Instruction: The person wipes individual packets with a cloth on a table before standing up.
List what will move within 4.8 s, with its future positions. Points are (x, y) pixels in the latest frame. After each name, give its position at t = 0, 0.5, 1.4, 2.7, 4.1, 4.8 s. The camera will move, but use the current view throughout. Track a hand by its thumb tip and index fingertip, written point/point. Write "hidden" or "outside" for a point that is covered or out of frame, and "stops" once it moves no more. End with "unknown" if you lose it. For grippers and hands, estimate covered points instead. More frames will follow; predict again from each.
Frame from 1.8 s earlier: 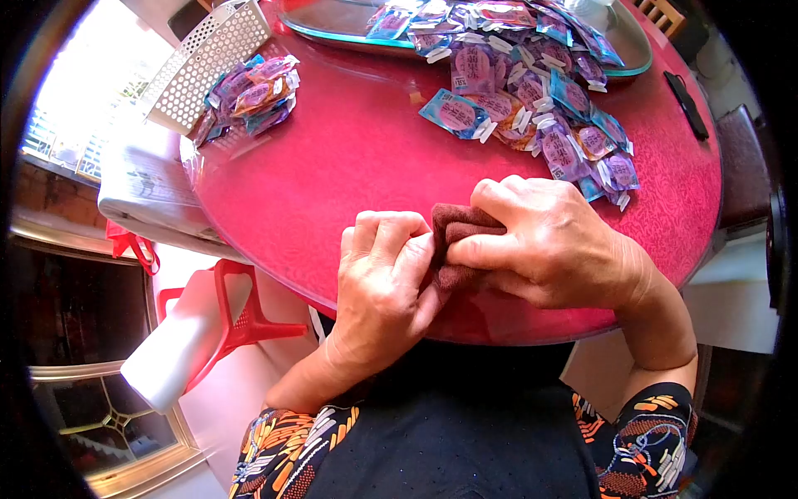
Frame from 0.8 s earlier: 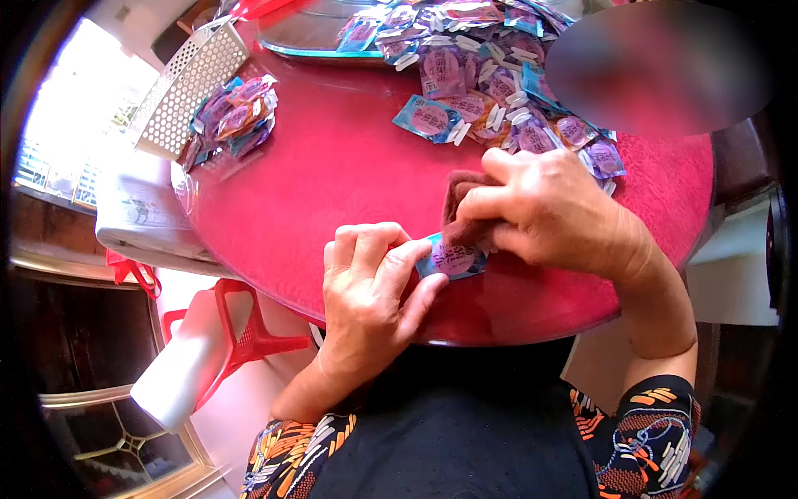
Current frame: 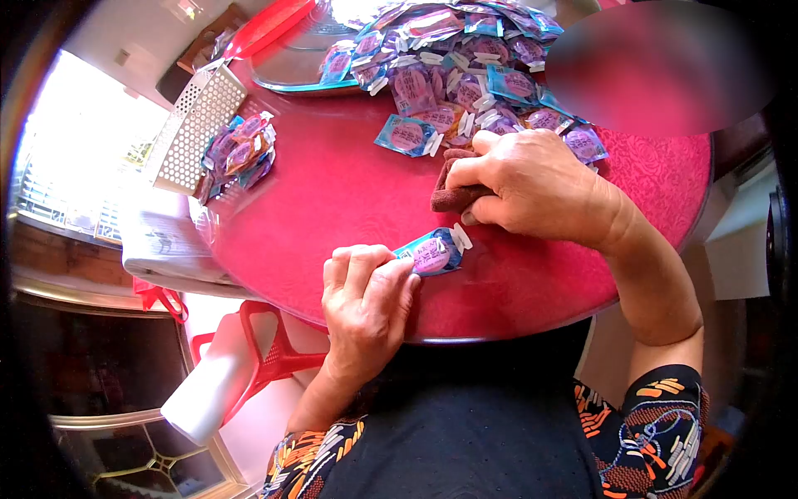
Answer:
brown cloth: (455, 185) (457, 184) (457, 185) (398, 257) (442, 219) (438, 218)
blue and purple jelly packet: (431, 253) (410, 244) (406, 266) hidden (409, 245) (412, 244)
left hand: (411, 276)/(407, 260) (365, 251)/(352, 229) (375, 250)/(366, 234) (388, 272)/(378, 242) (390, 269)/(385, 238) (399, 274)/(377, 261)
right hand: (473, 215)/(459, 193) (474, 215)/(462, 195) (477, 210)/(467, 197) (430, 279)/(425, 268) (465, 229)/(451, 232) (458, 234)/(450, 222)

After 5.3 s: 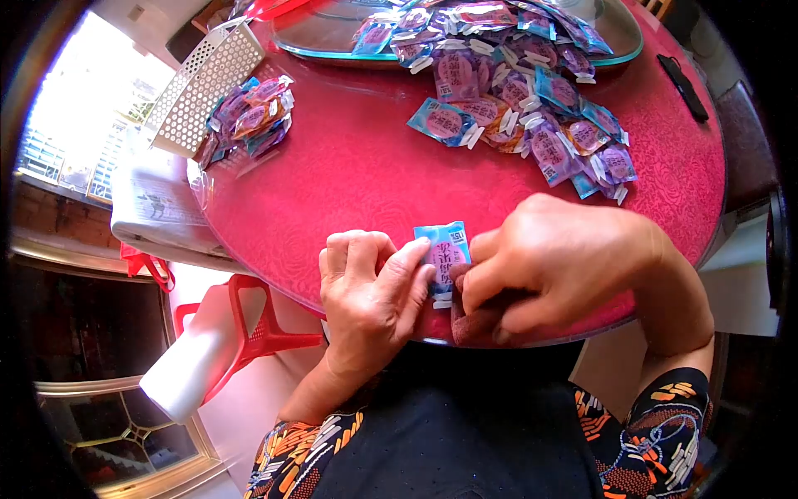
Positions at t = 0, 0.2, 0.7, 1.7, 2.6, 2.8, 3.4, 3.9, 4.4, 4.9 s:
brown cloth: (478, 312) (474, 230) (457, 230) (472, 216) (482, 264) (465, 263) (482, 226) (457, 209) (451, 196) (450, 200)
blue and purple jelly packet: (443, 259) (443, 262) (460, 272) (473, 265) (456, 269) (444, 269) (464, 260) (459, 255) stops
left hand: (422, 272)/(416, 245) (429, 275)/(414, 246) (422, 275)/(421, 256) (430, 283)/(429, 259) (426, 273)/(432, 254) (426, 272)/(432, 253) (429, 274)/(431, 253) (427, 274)/(425, 251) (423, 271)/(421, 251) (449, 318)/(476, 285)
right hand: (508, 329)/(490, 314) (497, 259)/(471, 244) (485, 254)/(465, 237) (487, 237)/(474, 223) (515, 297)/(502, 286) (494, 298)/(483, 286) (502, 245)/(485, 237) (474, 241)/(463, 220) (466, 227)/(452, 209) (464, 236)/(451, 210)

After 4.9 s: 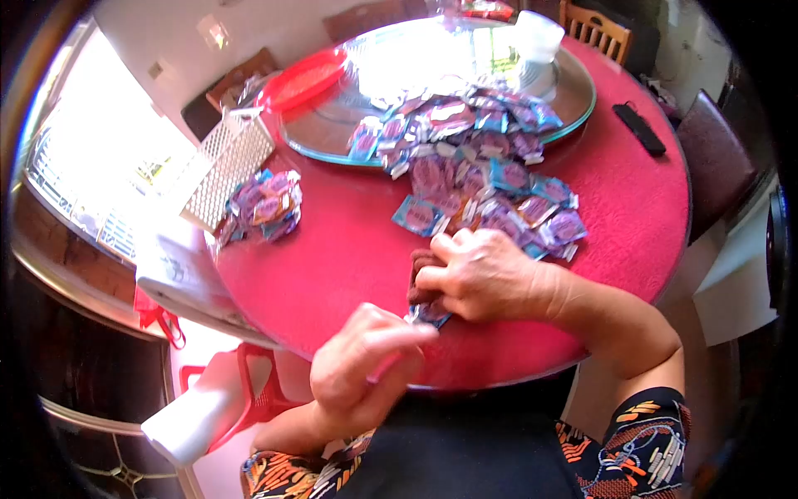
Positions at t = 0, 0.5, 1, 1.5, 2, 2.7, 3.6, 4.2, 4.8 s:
right hand: (437, 303)/(425, 284) (436, 306)/(425, 284) (439, 307)/(427, 283) (437, 309)/(430, 284) (444, 303)/(427, 282) (439, 300)/(429, 278) (438, 292)/(430, 276) (446, 286)/(434, 278) (459, 314)/(443, 300)

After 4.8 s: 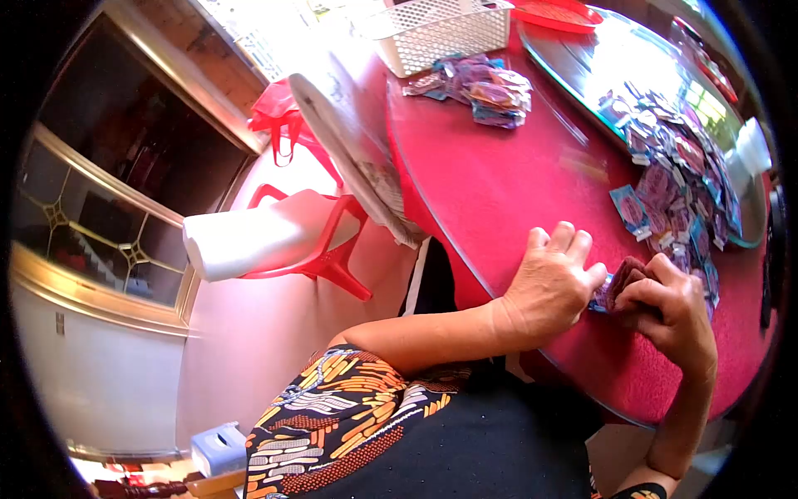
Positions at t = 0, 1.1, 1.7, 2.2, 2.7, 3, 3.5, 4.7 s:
brown cloth: (627, 282) (644, 257) (606, 276) (632, 276) (661, 253) (661, 253) (634, 247) (632, 246)
blue and purple jelly packet: (603, 294) (610, 293) (594, 309) (608, 286) (612, 299) (587, 284) (596, 277) (601, 283)
left hand: (590, 287)/(586, 276) (580, 321)/(596, 310) (569, 322)/(594, 306) (576, 320)/(600, 304) (607, 288)/(631, 286) (593, 267)/(595, 252) (561, 295)/(587, 279) (572, 298)/(582, 291)
right hand: (624, 321)/(625, 300) (638, 289)/(643, 264) (609, 300)/(608, 283) (630, 301)/(630, 285) (652, 269)/(658, 251) (652, 274)/(658, 255) (629, 277)/(635, 263) (628, 268)/(632, 250)

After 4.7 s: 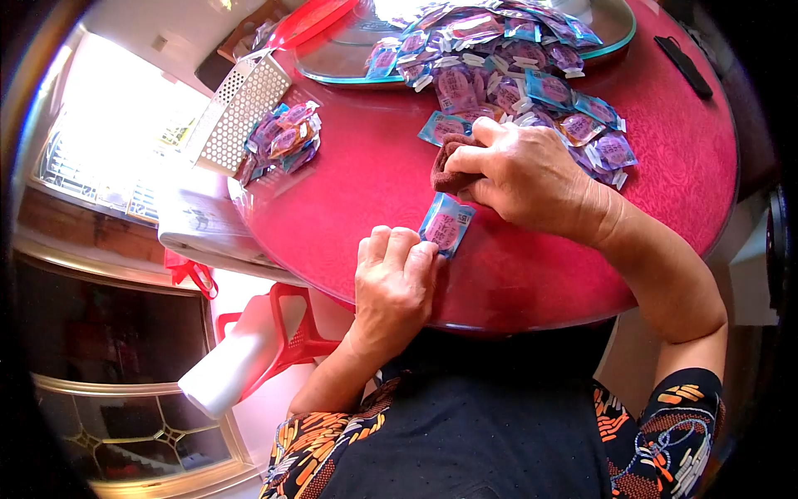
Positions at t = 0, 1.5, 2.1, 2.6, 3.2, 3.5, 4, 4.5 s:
brown cloth: (453, 168) (431, 182) (445, 197) (446, 198) (444, 196) (439, 209) (427, 225) (405, 225)
blue and purple jelly packet: (445, 226) (432, 231) (291, 208) (320, 160) (319, 159) (300, 176) (300, 176) hidden
left hand: (434, 258)/(432, 248) (419, 265)/(415, 251) (280, 179)/(274, 188) (327, 175)/(323, 154) (316, 176)/(323, 161) (263, 237)/(244, 222) (365, 323)/(331, 315) (342, 332)/(321, 329)
right hand: (465, 190)/(455, 172) (451, 204)/(439, 193) (457, 223)/(451, 206) (464, 225)/(452, 208) (466, 225)/(450, 206) (461, 231)/(442, 220) (440, 243)/(423, 237) (422, 247)/(408, 240)

